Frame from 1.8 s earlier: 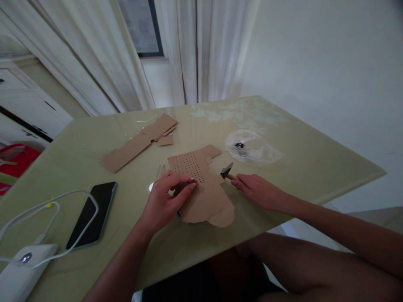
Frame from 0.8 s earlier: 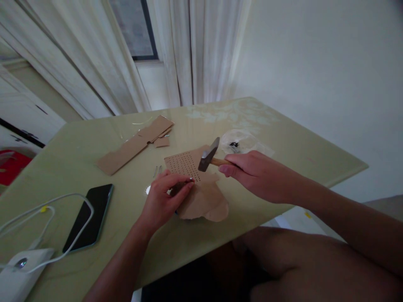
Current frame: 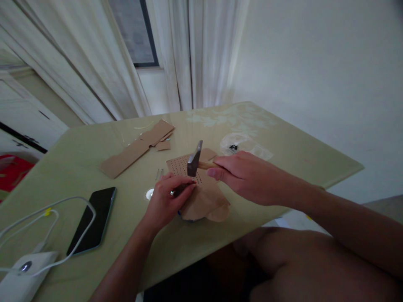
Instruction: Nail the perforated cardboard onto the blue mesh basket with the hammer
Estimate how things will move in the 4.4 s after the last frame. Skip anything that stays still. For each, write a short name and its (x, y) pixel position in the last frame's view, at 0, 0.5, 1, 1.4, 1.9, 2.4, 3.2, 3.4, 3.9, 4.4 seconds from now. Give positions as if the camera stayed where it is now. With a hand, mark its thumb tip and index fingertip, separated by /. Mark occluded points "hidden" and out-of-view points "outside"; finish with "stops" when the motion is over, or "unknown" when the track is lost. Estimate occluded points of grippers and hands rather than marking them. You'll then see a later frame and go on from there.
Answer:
small hammer with wooden handle: (204, 165) (204, 167) (203, 170) (204, 166) (205, 166) (202, 173) (203, 177) (215, 163) (227, 172) (226, 178)
left hand: (193, 185)/(196, 184) (193, 185)/(195, 185) (193, 186)/(196, 185) (194, 186)/(196, 185) (194, 186)/(196, 186) (195, 187)/(196, 186) (197, 191)/(195, 174) (193, 186)/(190, 168) (152, 174)/(150, 173) (153, 173)/(153, 176)
right hand: (205, 170)/(218, 182) (205, 172)/(218, 183) (206, 174)/(219, 185) (206, 171)/(220, 183) (207, 171)/(219, 183) (207, 176)/(221, 186) (208, 181)/(219, 189) (217, 166)/(227, 177) (229, 174)/(235, 184) (229, 181)/(235, 189)

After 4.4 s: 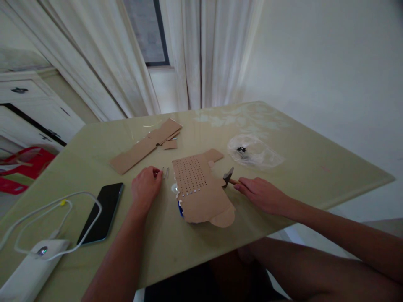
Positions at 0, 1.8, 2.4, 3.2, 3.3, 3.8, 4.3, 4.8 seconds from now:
small hammer with wooden handle: (232, 181) (241, 184) (239, 188) stops
small silver nail: (162, 172) (173, 162) (178, 166) (193, 178) (194, 179) (195, 182) stops
left hand: (159, 171)/(159, 174) (174, 167)/(173, 168) (180, 169)/(180, 170) (194, 182)/(194, 184) (194, 182)/(195, 183) (195, 184)/(197, 185) stops
right hand: (235, 184)/(241, 193) (239, 190)/(245, 191) (237, 195)/(242, 196) stops

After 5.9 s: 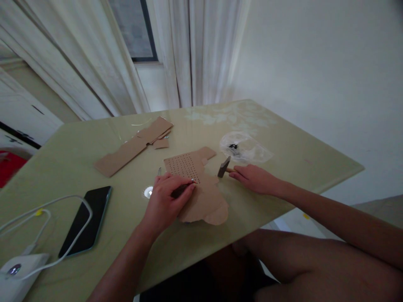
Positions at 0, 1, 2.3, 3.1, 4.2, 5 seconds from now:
small hammer with wooden handle: (230, 170) (205, 170) (206, 169) (207, 172) (231, 179) (231, 182)
left hand: (192, 185)/(194, 186) (194, 185)/(195, 186) (195, 186)/(196, 187) (200, 193)/(194, 179) (158, 171)/(154, 170) (157, 173)/(157, 175)
right hand: (230, 173)/(237, 179) (208, 174)/(223, 182) (207, 175)/(221, 181) (209, 178)/(219, 181) (234, 182)/(240, 188) (234, 184)/(239, 191)

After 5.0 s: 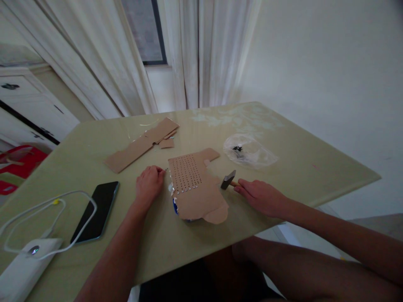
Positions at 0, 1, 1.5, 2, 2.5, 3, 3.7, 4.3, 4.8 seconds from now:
small hammer with wooden handle: (233, 184) (231, 185) (233, 185) (232, 184) (233, 184) (233, 184) (233, 184) (230, 181) (216, 166)
small silver nail: (165, 170) (193, 168) (198, 179) stops
left hand: (161, 171)/(162, 174) (192, 164)/(192, 165) (196, 178)/(196, 178) stops
right hand: (236, 186)/(242, 194) (234, 188)/(239, 195) (234, 188)/(239, 197) (233, 188)/(240, 197) (234, 188)/(239, 196) (234, 188)/(239, 196) (233, 188)/(239, 197) (231, 185)/(239, 192) (214, 171)/(227, 181)

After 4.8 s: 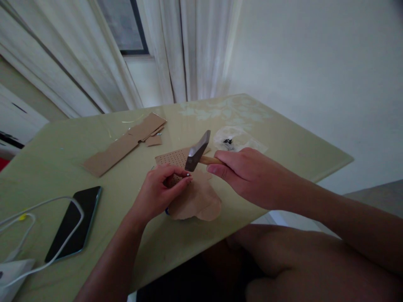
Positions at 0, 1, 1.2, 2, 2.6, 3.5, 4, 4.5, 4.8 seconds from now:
small hammer with wooden handle: (208, 160) (202, 162) (200, 165) (199, 168) (203, 163) (200, 176) (207, 167) (229, 169) (228, 178)
left hand: (188, 178)/(188, 177) (189, 179)/(189, 180) (189, 180)/(189, 181) (190, 180)/(189, 183) (192, 181)/(189, 182) (203, 198)/(195, 175) (203, 197)/(198, 168) (147, 167)/(140, 165) (148, 169)/(148, 172)
right hand: (206, 166)/(219, 175) (201, 167)/(218, 174) (203, 170)/(219, 177) (202, 173)/(217, 179) (204, 169)/(220, 178) (205, 178)/(219, 188) (208, 171)/(221, 180) (230, 171)/(237, 180) (231, 179)/(238, 188)

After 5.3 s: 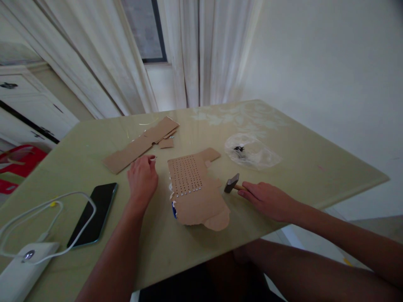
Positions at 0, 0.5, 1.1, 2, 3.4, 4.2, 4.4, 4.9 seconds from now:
small hammer with wooden handle: (237, 187) (237, 186) (237, 187) (237, 187) (220, 162) (218, 166) (213, 173) (217, 169)
small silver nail: (154, 158) (198, 179) (201, 183) stops
left hand: (153, 161)/(155, 159) (197, 180)/(199, 180) (198, 183)/(200, 181) (200, 183)/(202, 184) stops
right hand: (240, 190)/(246, 197) (239, 190)/(246, 197) (239, 189)/(245, 197) (238, 189)/(246, 198) (218, 168)/(231, 181) (217, 172)/(230, 184) (216, 177)/(231, 188) (217, 175)/(232, 185)

